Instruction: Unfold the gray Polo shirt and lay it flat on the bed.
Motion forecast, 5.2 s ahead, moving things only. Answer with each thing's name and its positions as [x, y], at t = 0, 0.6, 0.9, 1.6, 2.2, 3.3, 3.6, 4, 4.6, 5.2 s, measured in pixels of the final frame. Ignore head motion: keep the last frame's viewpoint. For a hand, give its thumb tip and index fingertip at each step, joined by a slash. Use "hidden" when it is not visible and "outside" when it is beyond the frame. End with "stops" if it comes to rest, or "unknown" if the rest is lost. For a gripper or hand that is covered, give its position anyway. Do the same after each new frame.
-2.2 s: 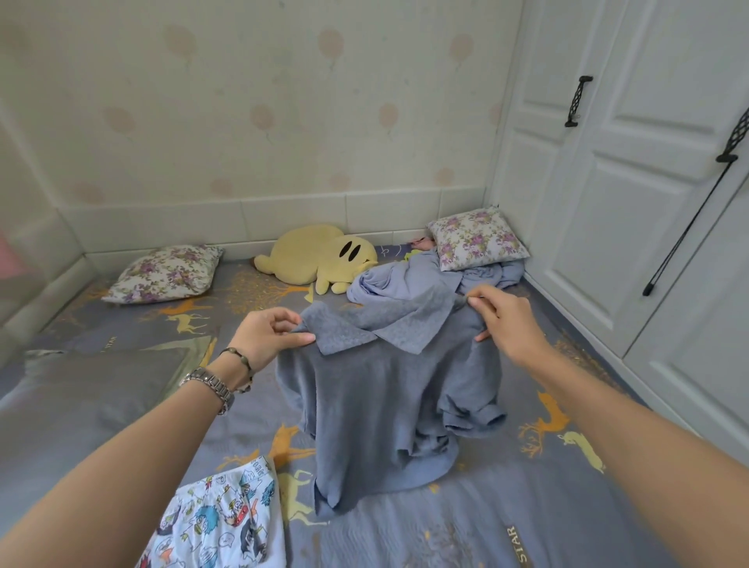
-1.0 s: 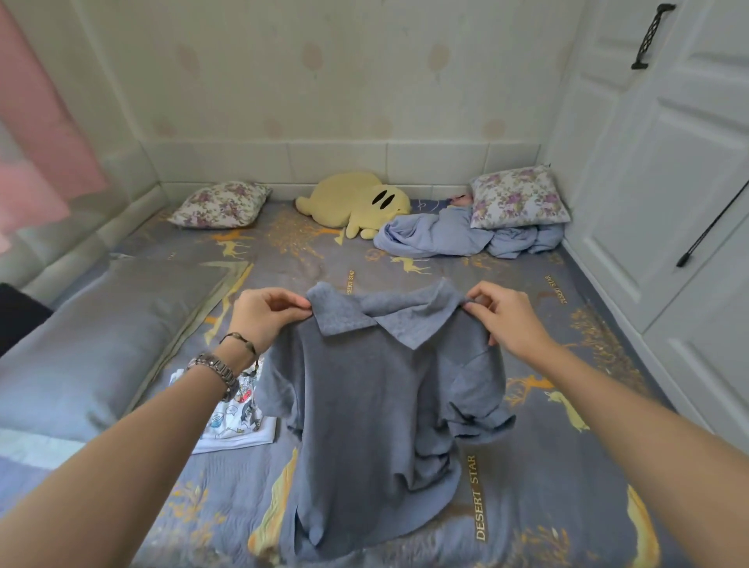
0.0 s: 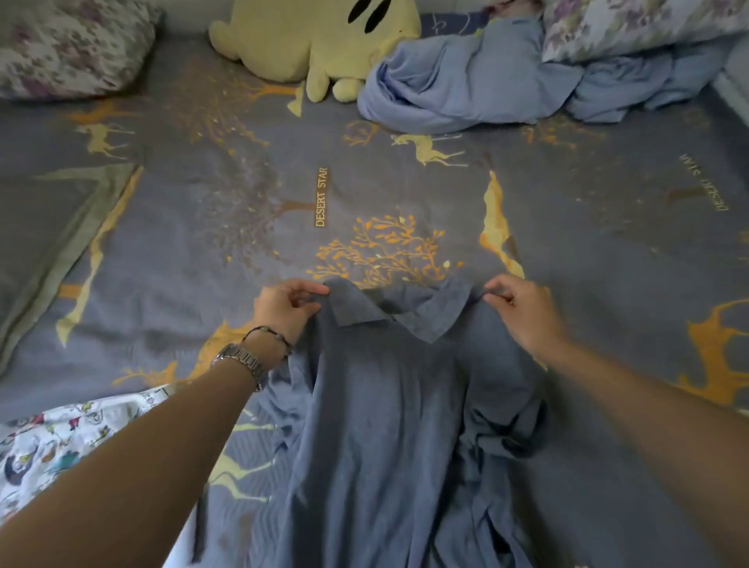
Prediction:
gray polo shirt: [392, 451] [399, 423] [396, 415] [400, 404] [378, 412] [375, 423] [373, 421] [358, 412] [376, 409] [397, 407]
left hand: [313, 308]/[325, 292] [334, 312]/[331, 297] [360, 300]/[347, 300] [302, 296]/[310, 299] [271, 363]/[268, 356] [247, 375]/[230, 386] [221, 362]/[214, 373] [205, 342]/[194, 349] [323, 267]/[323, 262] [440, 268]/[423, 279]
right hand: [487, 297]/[483, 294] [478, 307]/[470, 297] [435, 299]/[436, 287] [426, 260]/[427, 252] [344, 315]/[331, 314] [366, 285]/[367, 265] [357, 292]/[360, 280] [356, 279]/[352, 263] [484, 285]/[482, 270] [492, 330]/[500, 333]

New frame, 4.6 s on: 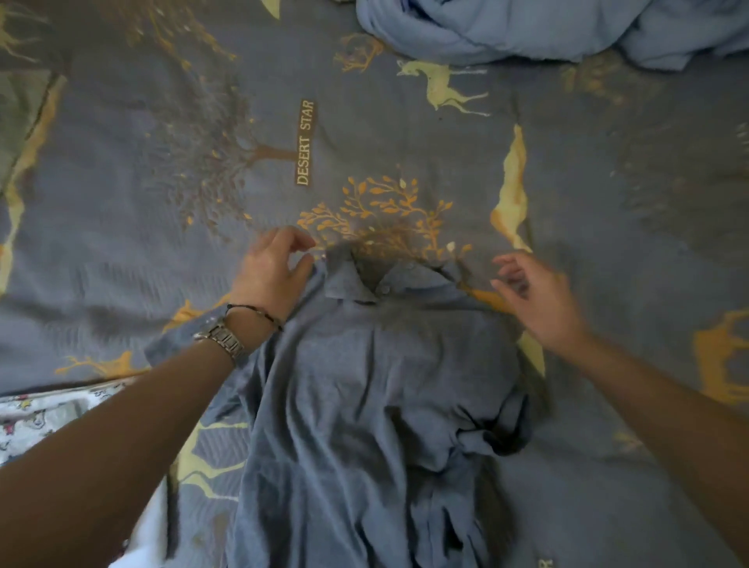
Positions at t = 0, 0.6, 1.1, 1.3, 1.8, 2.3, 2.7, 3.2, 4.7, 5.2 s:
gray polo shirt: [363, 427] [385, 415] [383, 417] [384, 417] [390, 406] [397, 419] [399, 434] [424, 449] [377, 485] [375, 530]
left hand: [306, 256]/[306, 247] [444, 254]/[423, 263] [419, 305]/[419, 293] [438, 273]/[421, 285] [443, 248]/[441, 250] [499, 298]/[501, 287] [512, 308]/[502, 294] [536, 314]/[528, 301] outside outside
right hand: [494, 285]/[495, 266] [496, 332]/[502, 332] [495, 342]/[506, 344] [498, 341]/[507, 343] [526, 325]/[528, 323] [543, 393]/[536, 374] [620, 412]/[615, 400] [602, 431]/[607, 414] outside/[498, 560] outside

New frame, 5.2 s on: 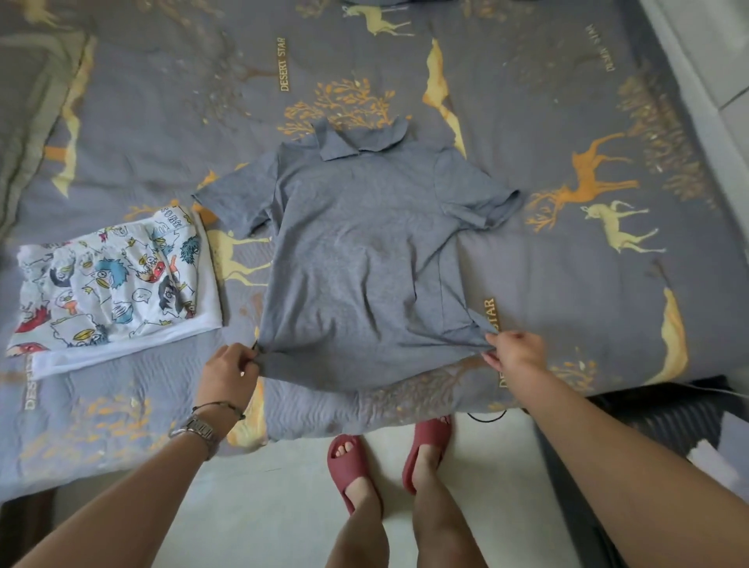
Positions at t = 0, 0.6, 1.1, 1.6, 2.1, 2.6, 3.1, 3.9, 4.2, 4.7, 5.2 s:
gray polo shirt: [363, 252] [362, 259] [370, 264] [379, 257] [371, 261] [366, 264] [368, 266] [371, 279] [373, 290] stops
left hand: [248, 366]/[251, 359] [240, 386]/[246, 360] [253, 360]/[258, 355] [213, 333]/[221, 322] [235, 381]/[238, 372] [264, 391]/[253, 373] [258, 390]/[255, 373] [250, 393]/[249, 379] [223, 414]/[231, 402] [229, 424]/[241, 414] [225, 434]/[227, 429]
right hand: [484, 336]/[493, 339] [496, 354]/[473, 334] [490, 349]/[478, 340] [531, 313]/[531, 313] [512, 362]/[510, 355] [478, 390]/[478, 363] [472, 374]/[470, 366] [494, 368]/[496, 362] [522, 394]/[529, 392] [502, 418]/[505, 415] [511, 412]/[512, 414]

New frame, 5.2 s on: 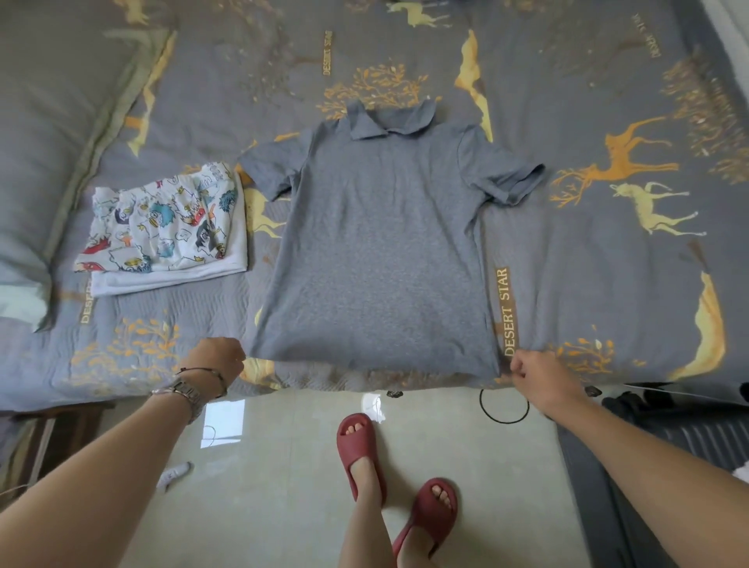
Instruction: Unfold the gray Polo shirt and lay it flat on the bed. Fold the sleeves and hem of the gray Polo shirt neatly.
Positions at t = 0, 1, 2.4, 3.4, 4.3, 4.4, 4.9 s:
gray polo shirt: [384, 244] [372, 219] [369, 179] [386, 209] [411, 194] [414, 193] [420, 189]
left hand: [235, 356]/[237, 355] [241, 150]/[235, 156] [239, 121]/[232, 128] [363, 130]/[356, 143] [469, 131]/[464, 128] [470, 126]/[463, 123] [470, 120]/[465, 116]
right hand: [512, 375]/[512, 376] [365, 139]/[365, 143] [314, 158]/[319, 126] [459, 139]/[453, 120] [543, 174]/[536, 169] [552, 166]/[544, 160] [548, 155]/[549, 148]

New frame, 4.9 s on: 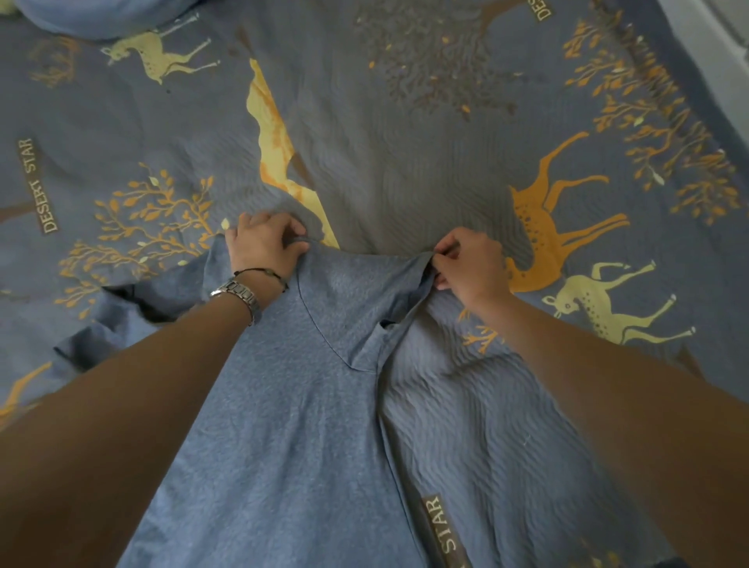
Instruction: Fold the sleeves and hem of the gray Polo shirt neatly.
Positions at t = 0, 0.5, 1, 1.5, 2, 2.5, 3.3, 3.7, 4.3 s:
gray polo shirt: [263, 422] [241, 431] [239, 433] [239, 439] [247, 442] [245, 439] [262, 441] [255, 453] [260, 505]
left hand: [304, 238]/[295, 229] [390, 371]/[368, 358] [390, 380]/[397, 377] [392, 357]/[392, 351] [303, 244]/[303, 228] [314, 238]/[307, 239] [410, 284]/[415, 259] [404, 257]/[402, 244] [266, 423]/[265, 411]
right hand: [440, 257]/[436, 254] [420, 266]/[413, 257] [423, 248]/[418, 246] [425, 268]/[408, 262] [424, 255]/[446, 266] [382, 345]/[408, 353] [379, 357]/[421, 348] [392, 362]/[409, 363] [359, 429]/[351, 414]

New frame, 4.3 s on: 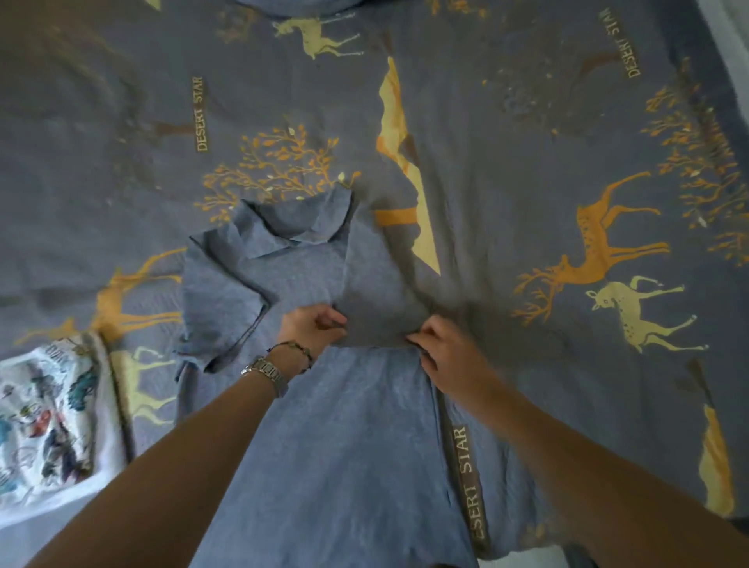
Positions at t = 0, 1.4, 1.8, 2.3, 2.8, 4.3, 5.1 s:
gray polo shirt: [328, 392] [310, 365] [303, 356] [287, 299] [273, 326] [300, 367] [306, 358]
left hand: [341, 335]/[344, 325] [211, 250]/[201, 244] [203, 245]/[183, 244] [153, 166]/[138, 161] [114, 201]/[103, 191] [161, 284]/[154, 278] [193, 268]/[187, 253]
right hand: [420, 352]/[411, 345] [351, 226]/[364, 221] [358, 214]/[361, 196] [348, 118]/[338, 91] [360, 158]/[359, 124] [389, 255]/[400, 245] [365, 246]/[379, 224]

